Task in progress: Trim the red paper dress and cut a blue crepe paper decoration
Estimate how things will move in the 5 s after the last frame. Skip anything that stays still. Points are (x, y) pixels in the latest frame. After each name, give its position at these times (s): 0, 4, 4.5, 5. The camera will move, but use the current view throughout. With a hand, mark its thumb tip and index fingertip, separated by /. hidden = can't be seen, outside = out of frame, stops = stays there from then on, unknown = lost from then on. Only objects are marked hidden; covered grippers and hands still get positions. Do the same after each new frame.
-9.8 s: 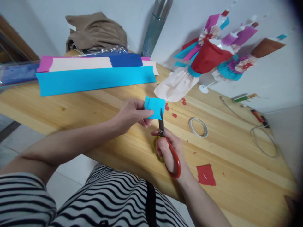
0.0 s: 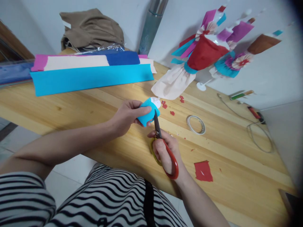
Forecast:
left hand: (157, 110)/(150, 117) (154, 114)/(151, 119) (150, 107)/(146, 114) (150, 109)/(148, 115)

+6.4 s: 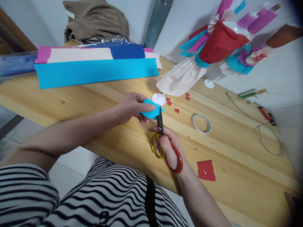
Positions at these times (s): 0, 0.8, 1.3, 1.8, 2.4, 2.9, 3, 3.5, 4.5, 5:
scissors with red and yellow handles: (162, 137) (166, 135) (166, 135) (165, 135) (168, 128) (187, 125) (185, 125) (180, 126) (182, 126) (174, 131)
small blue crepe paper piece: (152, 109) (157, 117) (157, 117) (155, 114) (147, 133) (162, 117) (160, 116) (160, 123) (162, 112) (158, 97)
left hand: (155, 110)/(152, 114) (164, 122)/(153, 122) (165, 122)/(154, 122) (160, 118)/(152, 119) (149, 136)/(143, 134) (166, 130)/(160, 128) (162, 126)/(158, 124) (159, 128)/(155, 129) (159, 117)/(153, 120) (156, 101)/(147, 107)
right hand: (159, 135)/(149, 132) (165, 134)/(152, 131) (166, 133)/(152, 131) (165, 131)/(152, 130) (151, 130)/(158, 123) (170, 119)/(177, 116) (168, 121)/(175, 117) (164, 126)/(168, 120) (182, 127)/(169, 121) unknown

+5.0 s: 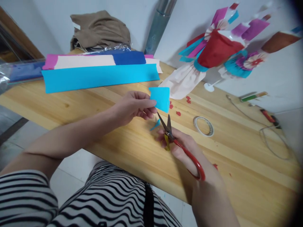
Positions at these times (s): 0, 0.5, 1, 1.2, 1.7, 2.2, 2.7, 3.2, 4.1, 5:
scissors with red and yellow handles: (177, 133) (170, 138) (166, 137) (166, 137) (166, 138) (166, 138) (167, 137) (168, 137) stops
small blue crepe paper piece: (160, 99) (162, 107) (160, 107) stops
left hand: (158, 104)/(150, 109) (158, 112)/(155, 119) (155, 111)/(155, 117) (155, 111)/(154, 117) (154, 111)/(152, 117) (157, 113)/(151, 117) (159, 114)/(151, 117) (158, 114)/(150, 118) stops

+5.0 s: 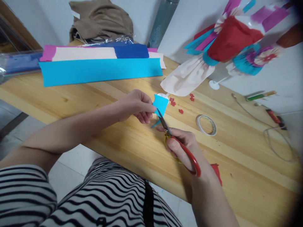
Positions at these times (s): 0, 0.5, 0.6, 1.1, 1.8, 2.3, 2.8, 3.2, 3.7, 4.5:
left hand: (159, 114)/(151, 115) (159, 114)/(150, 115) (159, 114)/(150, 116) (158, 114)/(149, 115) (156, 110)/(150, 112) (157, 111)/(150, 112) (154, 109)/(151, 112) (154, 110)/(152, 114) (157, 112)/(152, 114) (157, 110)/(153, 114)
right hand: (164, 137)/(154, 134) (164, 139)/(153, 134) (162, 140)/(153, 133) (161, 142)/(153, 137) (159, 145)/(152, 135) (160, 144)/(153, 133) (164, 140)/(154, 134) stops

